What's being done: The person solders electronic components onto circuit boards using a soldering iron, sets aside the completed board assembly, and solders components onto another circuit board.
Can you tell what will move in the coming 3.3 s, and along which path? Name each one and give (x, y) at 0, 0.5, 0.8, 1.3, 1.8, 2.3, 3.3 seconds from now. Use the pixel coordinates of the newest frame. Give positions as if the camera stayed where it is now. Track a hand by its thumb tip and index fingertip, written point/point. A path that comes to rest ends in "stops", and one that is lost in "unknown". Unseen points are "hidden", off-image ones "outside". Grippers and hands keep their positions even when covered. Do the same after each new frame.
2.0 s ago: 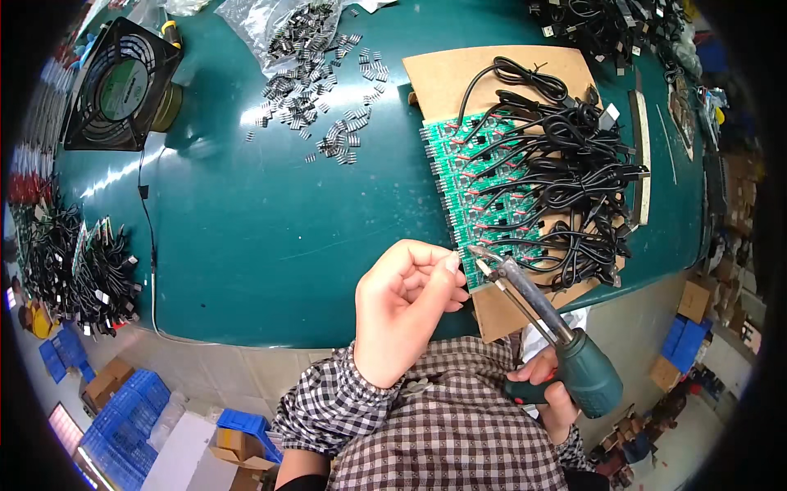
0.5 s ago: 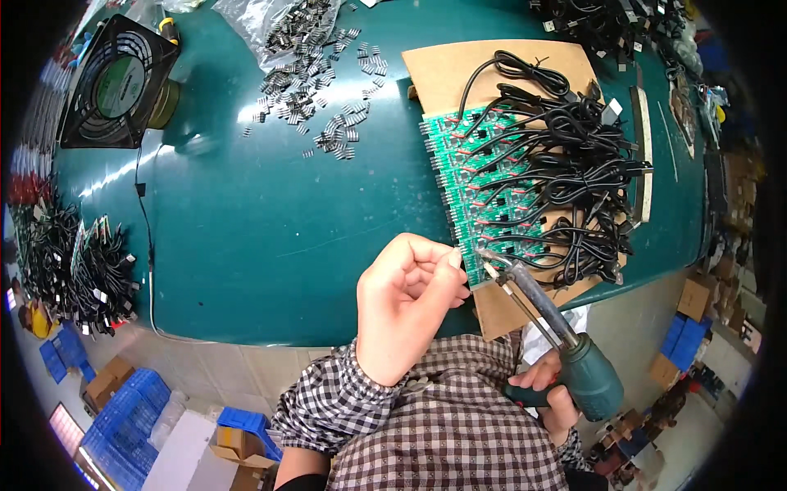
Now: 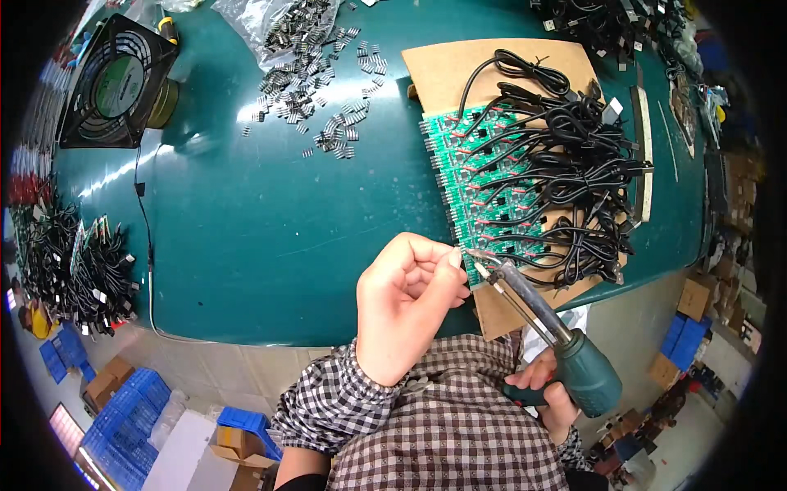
green soldering gun: (568, 350) (577, 351) (590, 347) (617, 320) (622, 316) (607, 311) (617, 326)
small black pin connector: hidden hidden hidden (351, 155) (336, 160) (509, 338) (465, 303)
right hand: (552, 389)/(538, 354) (559, 388)/(546, 356) (572, 386)/(550, 373) (604, 360)/(582, 322) (613, 358)/(589, 312) (543, 354)/(554, 306) (556, 362)/(575, 320)

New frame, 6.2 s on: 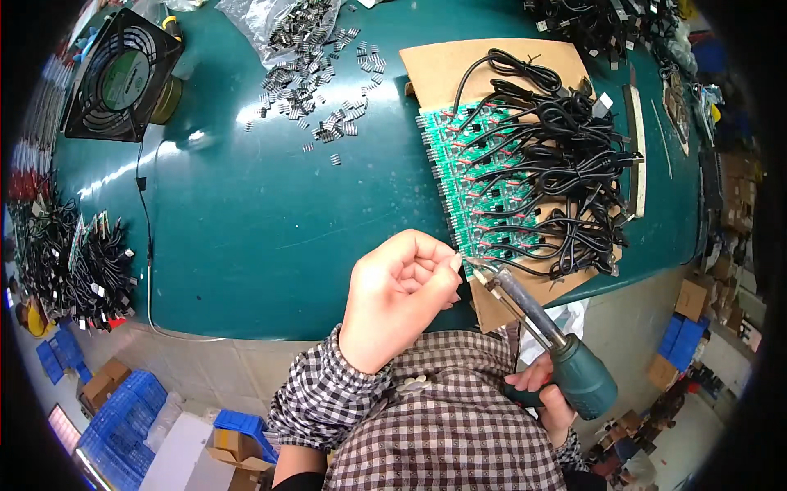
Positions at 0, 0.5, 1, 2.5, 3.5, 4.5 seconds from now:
green soldering gun: (564, 352) (570, 349) (566, 350) (601, 319) (586, 323) (600, 335)
small black pin connector: (336, 160) (336, 160) (336, 160) (342, 165) (511, 317) (455, 267)
right hand: (548, 390)/(537, 358) (553, 387)/(541, 356) (547, 389)/(536, 358) (592, 361)/(568, 326) (509, 334)/(534, 320) (541, 356)/(560, 338)

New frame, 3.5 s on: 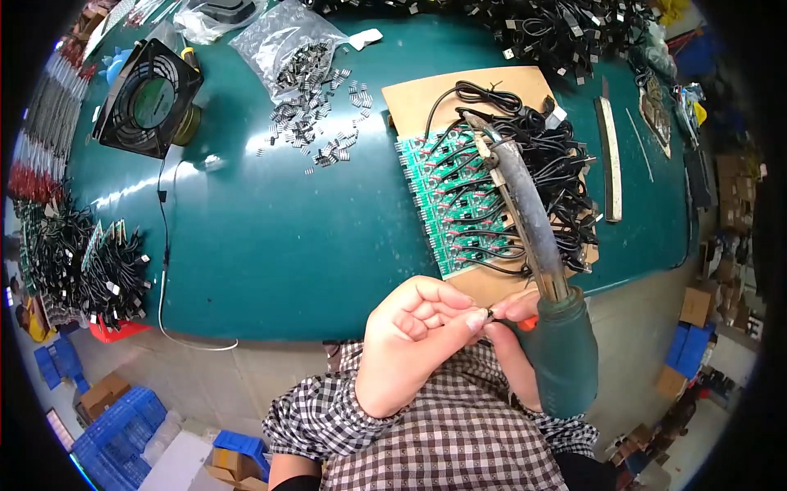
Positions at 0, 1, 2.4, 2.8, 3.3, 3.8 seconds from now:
green soldering gun: (556, 313) (576, 327) (556, 354) (552, 353) (546, 353) (545, 353)
small black pin connector: (489, 315) (439, 276) (445, 275) stops
left hand: (470, 316)/(465, 300) (434, 278)/(433, 279) stops
right hand: (485, 328)/(504, 311) (520, 351)/(537, 332) (542, 389)/(525, 365) (537, 388)/(523, 371) (529, 389)/(518, 375) (525, 390)/(515, 379)

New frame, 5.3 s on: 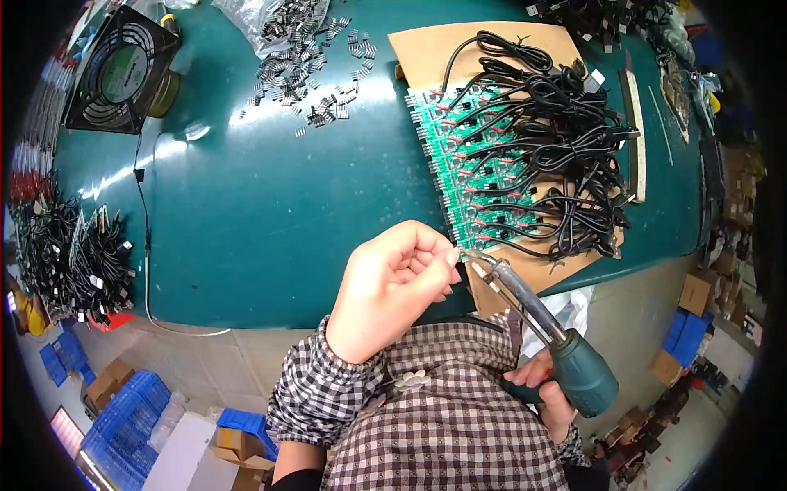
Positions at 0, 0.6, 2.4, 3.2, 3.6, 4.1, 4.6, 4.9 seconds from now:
green soldering gun: (566, 347) (572, 353) (694, 189) (700, 184) stops
green circuit board strip with black cables: (448, 171) (448, 171) (527, 180) (534, 23) (469, 34) (462, 31) outside hidden
green circuit board strip with black cables: (502, 164) (502, 164) (582, 171) (596, 50) (545, 48) (542, 55) (620, 90) (606, 124)
left hand: (452, 256)/(447, 256) (452, 257)/(447, 257) (528, 189)/(567, 129) (610, 3)/outside outside outside unknown
right hand: (544, 386)/(533, 362) (551, 390)/(539, 359) (708, 187)/(699, 193) (649, 24)/(635, 2) (566, 2)/outside outside (686, 98)/(669, 33) unknown

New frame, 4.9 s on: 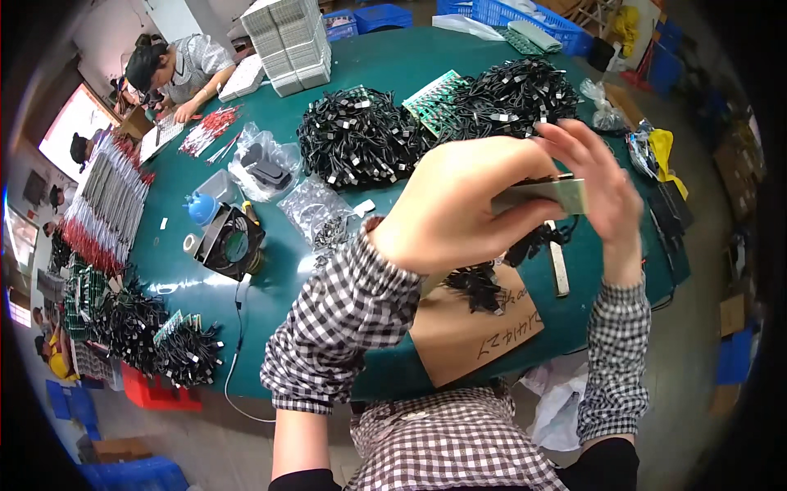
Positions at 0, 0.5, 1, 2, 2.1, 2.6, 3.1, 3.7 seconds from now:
green circuit board strip with black cables: (539, 196) (451, 170) (246, 326) (164, 329) stops
green circuit board strip with black cables: (440, 277) (440, 277) (440, 277) (436, 292) (425, 291) (468, 274) (398, 304) hidden
left hand: (535, 206)/(537, 180) (438, 203)/(395, 105) (197, 381)/(206, 368) (283, 353)/(273, 330) (391, 335)/(372, 301) (438, 276)/(450, 266) (398, 322)/(403, 314) (454, 255)/(451, 244)
right hand: (596, 197)/(544, 129) (451, 166)/(424, 135) (239, 342)/(225, 290) (478, 241)/(461, 253) (469, 243)/(449, 256) (476, 288)/(466, 261) (477, 335)/(446, 318) (466, 209)/(465, 193)

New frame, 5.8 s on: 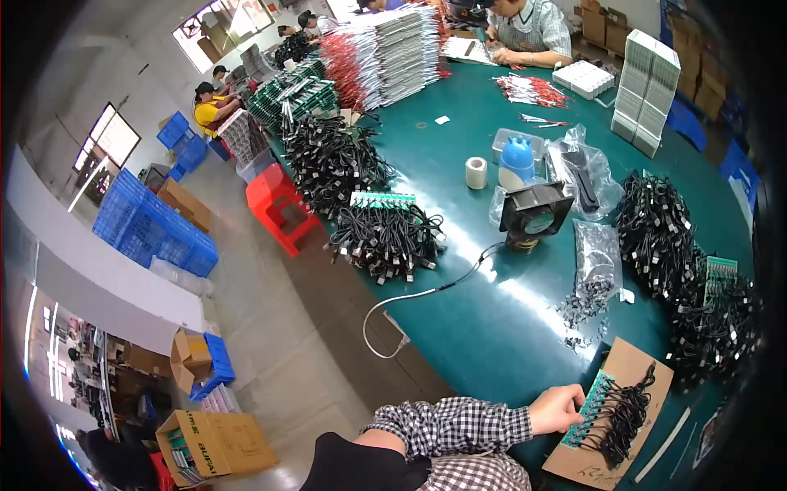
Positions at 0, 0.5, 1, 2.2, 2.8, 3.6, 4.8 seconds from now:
green soldering gun: hidden hidden hidden (649, 455) (653, 419) (634, 426) (612, 465)
small black pin connector: hidden hidden hidden (599, 336) (603, 382) (595, 422) (592, 376)
left hand: (580, 415)/(577, 405) (584, 417)/(581, 408) (560, 363)/(561, 355) (596, 335)/(597, 328) (595, 383)/(599, 370) (588, 424)/(592, 418) (591, 373)/(587, 378)

